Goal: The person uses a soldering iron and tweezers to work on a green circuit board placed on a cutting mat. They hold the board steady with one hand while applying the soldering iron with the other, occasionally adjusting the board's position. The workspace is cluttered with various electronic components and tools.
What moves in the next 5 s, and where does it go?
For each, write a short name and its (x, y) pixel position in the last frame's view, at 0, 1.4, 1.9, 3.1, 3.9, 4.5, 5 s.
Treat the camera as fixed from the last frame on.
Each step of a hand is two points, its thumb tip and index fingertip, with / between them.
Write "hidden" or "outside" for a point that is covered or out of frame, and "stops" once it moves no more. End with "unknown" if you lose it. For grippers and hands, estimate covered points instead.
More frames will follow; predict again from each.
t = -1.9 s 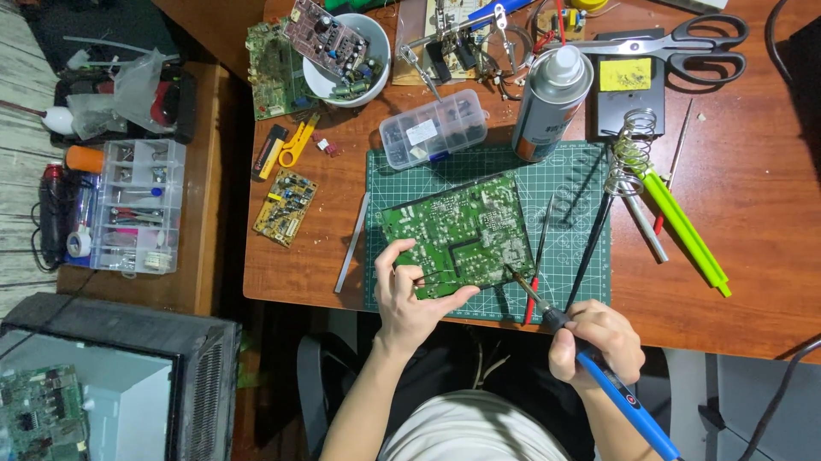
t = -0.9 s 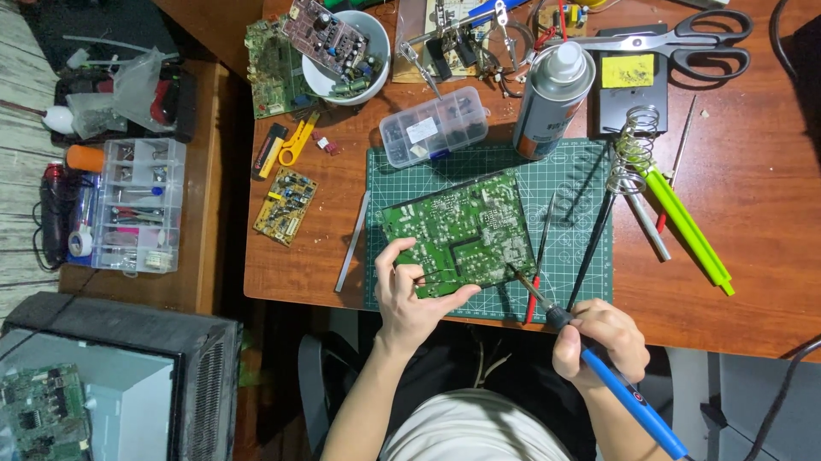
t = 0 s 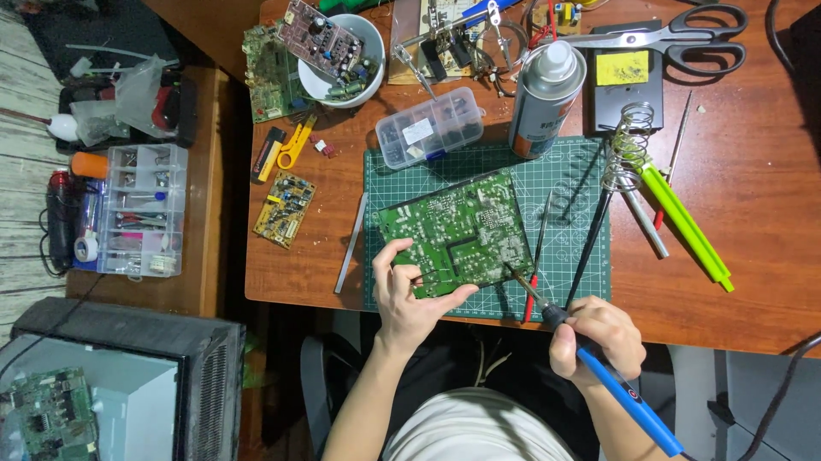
blue soldering iron: (591, 361) (595, 358) (596, 359) (600, 365) (608, 358) (600, 356) (600, 356)

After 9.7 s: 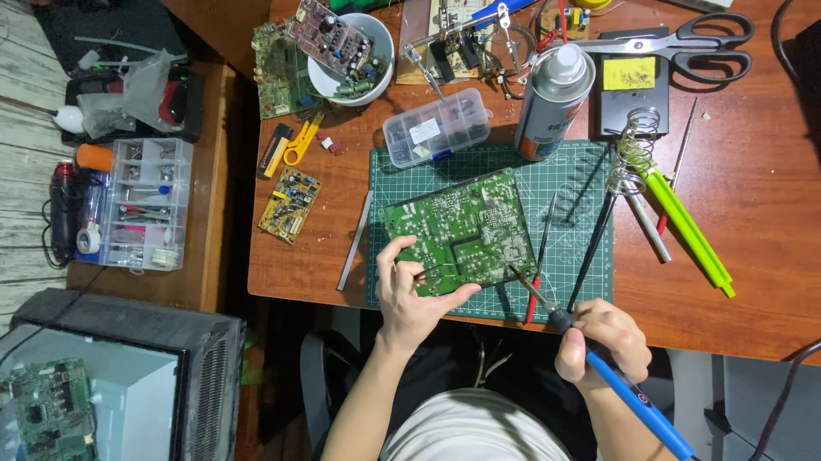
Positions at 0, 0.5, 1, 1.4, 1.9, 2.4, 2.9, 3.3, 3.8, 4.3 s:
blue soldering iron: (600, 365) (594, 359) (597, 359) (597, 359) (597, 361) (595, 362) (596, 362) (595, 363) (602, 364) (641, 357)
right hand: (574, 330)/(578, 333) (568, 325)/(573, 326) (573, 327)/(577, 329) (572, 326)/(577, 327) (571, 328)/(575, 330) (569, 327)/(574, 330) (570, 327)/(574, 329) (570, 327)/(573, 331) (579, 330)/(584, 331) (618, 324)/(628, 321)

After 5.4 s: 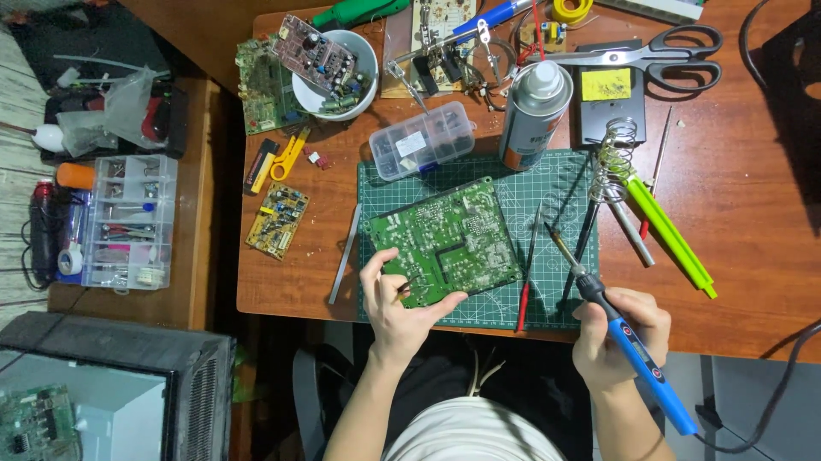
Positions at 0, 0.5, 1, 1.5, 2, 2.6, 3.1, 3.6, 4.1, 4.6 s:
blue soldering iron: (620, 329) (616, 334) (618, 336) (581, 366) (576, 363) stops
right hand: (596, 308)/(615, 300) (590, 304)/(607, 299) (597, 310)/(612, 304) (563, 343)/(570, 335) (555, 340)/(563, 333) stops

